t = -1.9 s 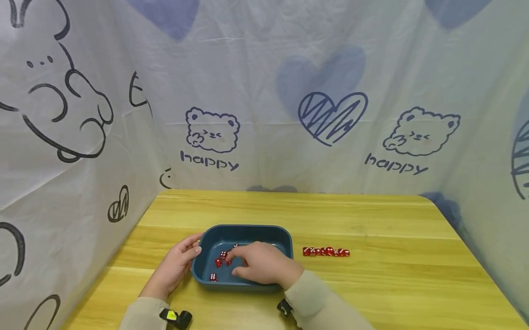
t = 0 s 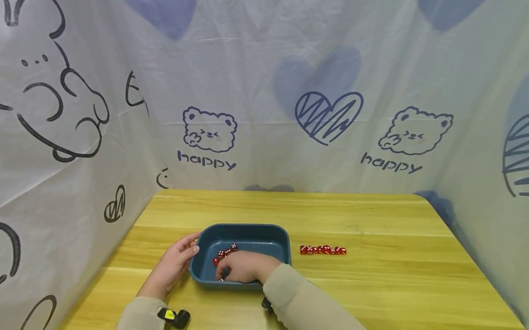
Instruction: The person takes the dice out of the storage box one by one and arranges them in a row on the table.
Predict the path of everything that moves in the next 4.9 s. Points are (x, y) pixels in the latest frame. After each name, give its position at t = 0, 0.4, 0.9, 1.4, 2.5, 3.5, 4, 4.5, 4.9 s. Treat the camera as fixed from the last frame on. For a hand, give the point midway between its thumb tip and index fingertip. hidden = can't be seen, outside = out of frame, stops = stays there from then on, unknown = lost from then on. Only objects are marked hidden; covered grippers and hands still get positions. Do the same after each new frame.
red die: (222, 280) (224, 278) (238, 263) (245, 250) (276, 237) (335, 239) (350, 247) stops
right hand: (221, 277) (223, 275) (237, 259) (242, 247) (271, 235) (327, 236) (340, 244) stops

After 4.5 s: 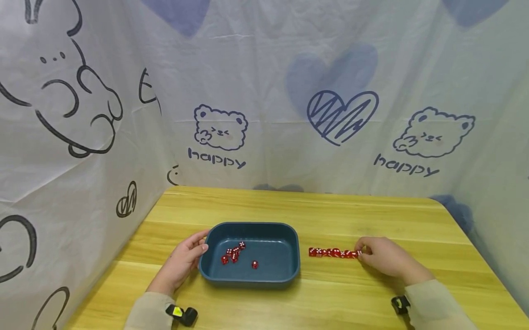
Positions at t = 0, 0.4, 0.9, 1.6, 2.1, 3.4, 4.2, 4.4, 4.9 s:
right hand: (350, 250) (349, 249) (340, 242) (302, 239) (262, 246) (255, 259) (257, 264) (256, 263) (251, 256)

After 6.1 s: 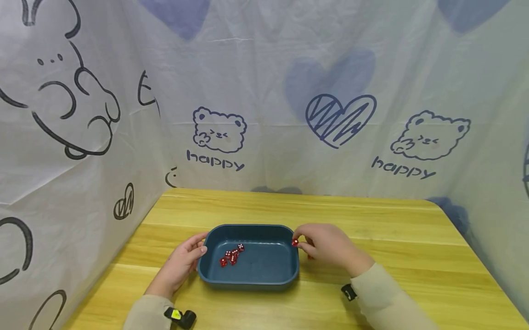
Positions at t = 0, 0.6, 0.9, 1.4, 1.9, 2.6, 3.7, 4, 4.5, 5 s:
red die: (295, 242) (334, 243) (353, 246) (366, 253) (364, 257) (363, 256) hidden hidden (365, 257) (365, 257)
right hand: (292, 240) (329, 240) (346, 243) (359, 250) (357, 254) (353, 252) (310, 245) (295, 243) (270, 246) (252, 251)

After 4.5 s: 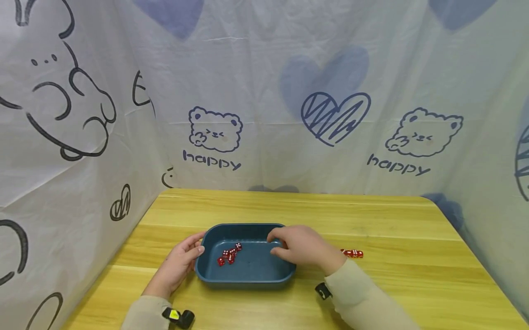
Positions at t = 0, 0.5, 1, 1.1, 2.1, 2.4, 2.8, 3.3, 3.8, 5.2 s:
red die: (238, 247) (238, 247) (238, 247) (239, 247) (242, 261) (239, 257) (242, 253) (253, 246) (283, 240) (362, 245)
right hand: (267, 244) (249, 250) (240, 248) (239, 248) (244, 258) (241, 254) (243, 249) (253, 242) (280, 237) (354, 242)

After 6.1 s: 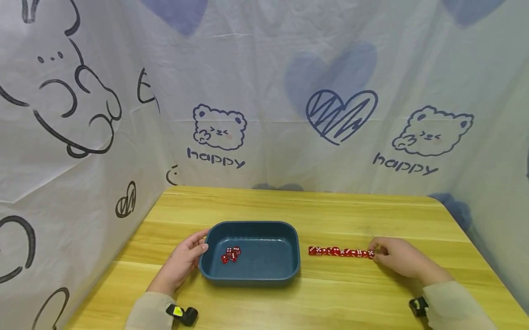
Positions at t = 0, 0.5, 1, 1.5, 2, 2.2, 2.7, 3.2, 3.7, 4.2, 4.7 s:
red die: (236, 250) (236, 250) (236, 250) (236, 250) (236, 250) (236, 250) (236, 250) (236, 250) (236, 250) (237, 254) (241, 262)
right hand: (362, 250) (360, 249) (342, 242) (317, 242) (298, 242) (292, 242) (266, 247) (249, 251) (239, 250) (239, 254) (241, 259)

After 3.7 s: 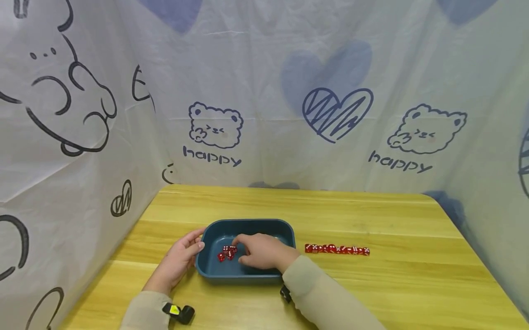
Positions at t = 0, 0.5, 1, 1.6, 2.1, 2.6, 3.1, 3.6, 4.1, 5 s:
red die: (233, 249) (234, 252) (238, 260) (237, 256) (245, 249) (259, 245) (281, 239) (304, 239) (334, 243) (374, 248)
right hand: (235, 248) (235, 252) (237, 257) (236, 252) (244, 245) (257, 241) (278, 236) (301, 236) (328, 239) (363, 244)

